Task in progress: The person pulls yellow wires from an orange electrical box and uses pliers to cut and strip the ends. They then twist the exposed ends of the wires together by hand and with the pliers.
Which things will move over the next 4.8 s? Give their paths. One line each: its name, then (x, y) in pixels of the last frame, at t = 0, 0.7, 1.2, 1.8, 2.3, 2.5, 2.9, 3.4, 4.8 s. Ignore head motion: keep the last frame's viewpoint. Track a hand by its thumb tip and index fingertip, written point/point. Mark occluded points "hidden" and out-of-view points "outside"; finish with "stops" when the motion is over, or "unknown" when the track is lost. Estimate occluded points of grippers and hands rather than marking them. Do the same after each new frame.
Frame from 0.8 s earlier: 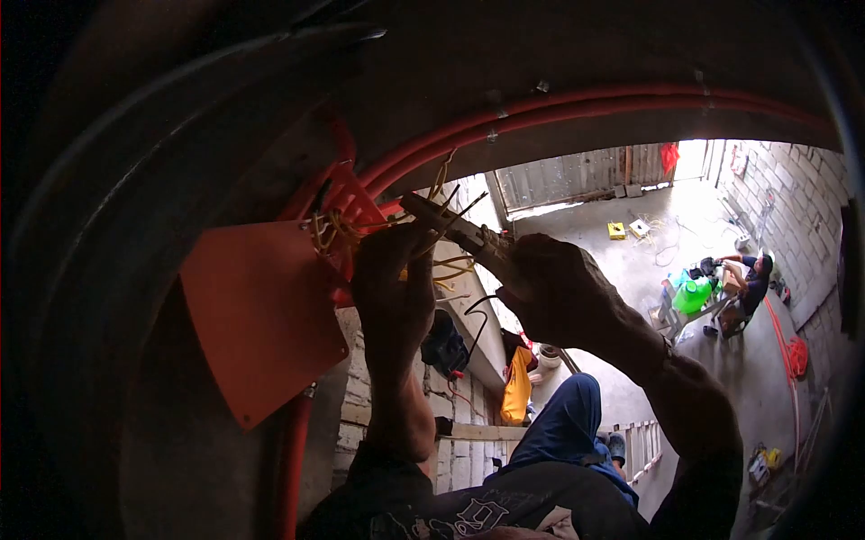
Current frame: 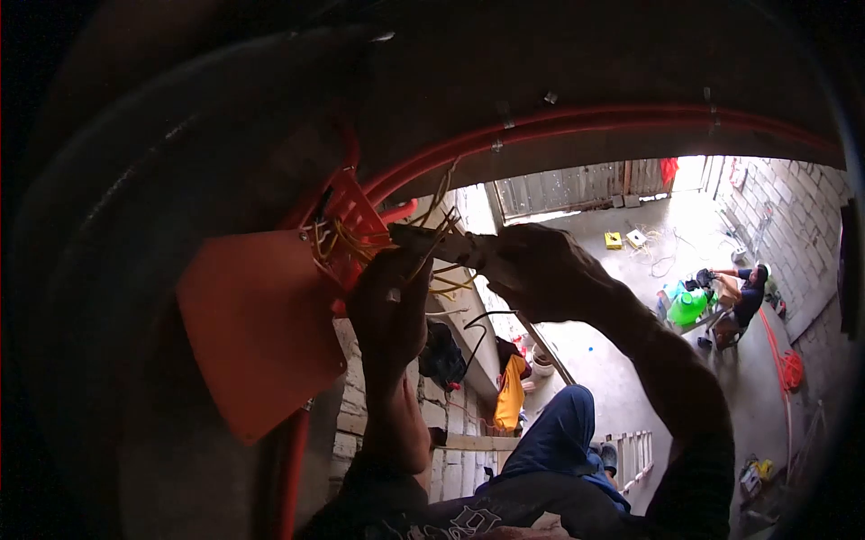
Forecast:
metal pliers: (457, 248) (482, 266) (443, 253) (526, 288) (463, 260) (473, 257) (492, 260) (493, 274) (676, 300)
bunch of yellow wires: (378, 247) (374, 246) (362, 247) (382, 250) (376, 246) (382, 249) (386, 249) (385, 252) (395, 253)
left hand: (425, 261)/(422, 248) (435, 261)/(435, 252) (397, 256)/(402, 255) (453, 271)/(457, 263) (421, 254)/(423, 266) (436, 266)/(440, 267) (478, 266)/(459, 261) (477, 274)/(452, 279) (489, 281)/(463, 273)
right hand: (491, 288)/(493, 271) (496, 336)/(525, 322) (445, 259)/(433, 235) (490, 305)/(545, 335) (485, 302)/(487, 284) (502, 297)/(507, 278) (525, 305)/(541, 292) (516, 320)/(537, 316) (643, 318)/(636, 298)

